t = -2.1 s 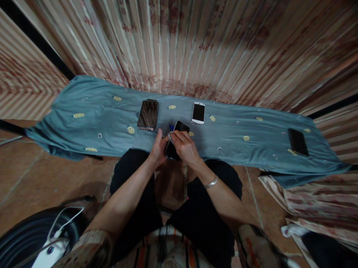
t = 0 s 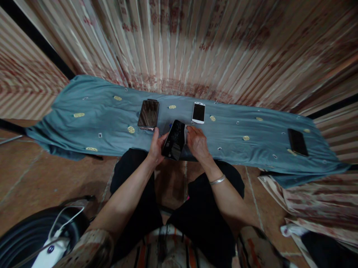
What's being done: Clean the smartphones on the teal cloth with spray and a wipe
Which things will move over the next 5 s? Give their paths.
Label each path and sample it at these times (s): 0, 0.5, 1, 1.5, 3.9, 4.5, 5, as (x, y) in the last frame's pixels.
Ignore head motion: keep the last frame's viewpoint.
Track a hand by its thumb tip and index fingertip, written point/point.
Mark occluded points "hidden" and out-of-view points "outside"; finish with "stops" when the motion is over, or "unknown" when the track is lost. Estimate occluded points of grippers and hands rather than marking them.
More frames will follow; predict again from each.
blue-purple gradient smartphone: (174, 140) (173, 139) (170, 136) (169, 135) (178, 133) (184, 132) (187, 128)
small white wipe: (186, 133) (181, 139) (176, 149) (174, 152) hidden (193, 132) (195, 129)
left hand: (157, 127)/(177, 128) (154, 126)/(175, 126) (150, 125)/(172, 124) (148, 124)/(170, 123) (187, 146)/(170, 129) (194, 144)/(183, 126) (193, 139)/(188, 126)
right hand: (189, 132)/(183, 128) (184, 138)/(178, 134) (179, 147)/(173, 143) (175, 153)/(169, 149) unknown

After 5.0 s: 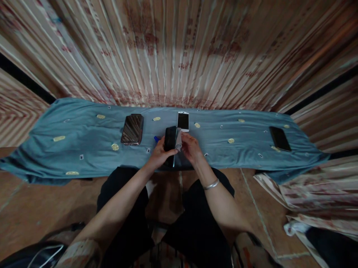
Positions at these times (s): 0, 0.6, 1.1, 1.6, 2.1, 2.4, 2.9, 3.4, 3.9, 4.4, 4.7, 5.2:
blue-purple gradient smartphone: (171, 139) (164, 146) (166, 150) (167, 152) (168, 154) (170, 154) (170, 155) (170, 153) (170, 152) (170, 152) (169, 150) (167, 148)
small white wipe: (178, 139) (175, 140) (172, 134) (173, 135) (172, 136) (172, 134) (173, 135) (177, 133) stops
left hand: (178, 150)/(173, 137) (158, 134)/(169, 138) (163, 136)/(174, 142) (165, 138)/(176, 143) (166, 140)/(174, 146) (167, 141)/(174, 143) (167, 144)/(176, 142) (166, 142)/(177, 141) (165, 142)/(176, 140) (165, 142)/(176, 141) (163, 140)/(176, 140) (161, 138)/(173, 137)
right hand: (177, 135)/(179, 133) (175, 138)/(175, 135) (173, 130)/(168, 127) (175, 135)/(168, 132) (176, 138)/(168, 134) (175, 137)/(167, 134) (176, 137)/(169, 134) (180, 136)/(173, 134) (182, 137)/(174, 134) (181, 137)/(174, 134) (183, 137)/(176, 135) (182, 138)/(174, 137)

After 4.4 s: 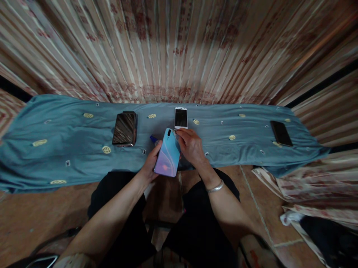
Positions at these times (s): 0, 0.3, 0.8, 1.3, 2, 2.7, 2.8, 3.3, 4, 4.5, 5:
left hand: (162, 142)/(174, 141) (159, 141)/(174, 140) (157, 138)/(171, 136) (157, 138)/(170, 136) (157, 139)/(171, 138) (158, 140)/(172, 139) (158, 139)/(172, 137) (160, 141)/(173, 139) (162, 141)/(173, 140) (164, 143)/(175, 141) (165, 143)/(175, 141)

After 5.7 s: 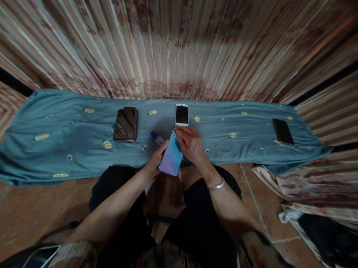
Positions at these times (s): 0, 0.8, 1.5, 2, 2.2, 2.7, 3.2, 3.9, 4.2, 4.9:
blue-purple gradient smartphone: (171, 154) (169, 150) (168, 150) (168, 149) (169, 151) (168, 151) (168, 150) (165, 148) stops
small white wipe: (175, 130) (169, 137) (164, 140) (165, 140) (169, 137) stops
left hand: (168, 142)/(180, 141) (164, 136)/(170, 142) (164, 134)/(169, 143) (164, 133)/(167, 144) (165, 134)/(170, 144) (164, 134)/(170, 143) (163, 134)/(169, 142) (160, 132)/(167, 141) (161, 132)/(167, 142) (157, 132)/(165, 140)
right hand: (179, 135)/(169, 133) (172, 140)/(164, 138) (168, 142)/(159, 140) (169, 142)/(161, 140) (171, 140)/(164, 138) (171, 139)/(164, 139) (172, 140)/(164, 139) (170, 141)/(163, 142) stops

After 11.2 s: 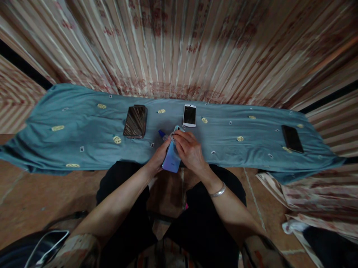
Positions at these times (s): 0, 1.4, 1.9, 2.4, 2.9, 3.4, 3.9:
blue-purple gradient smartphone: (173, 151) (172, 147) (171, 145) (171, 146) (170, 145) stops
small white wipe: (172, 136) (165, 144) (163, 147) (165, 145) (164, 143) (167, 141) (170, 139)
left hand: (172, 137)/(177, 140) (166, 129)/(175, 139) (165, 130)/(176, 138) (167, 131)/(176, 139) (164, 133)/(172, 140) (165, 130)/(171, 138) (162, 130)/(173, 132)
right hand: (176, 139)/(167, 137) (169, 148)/(161, 145) (167, 151)/(159, 149) (169, 149)/(161, 146) (167, 149)/(160, 144) (171, 146)/(163, 143) (173, 143)/(165, 139)

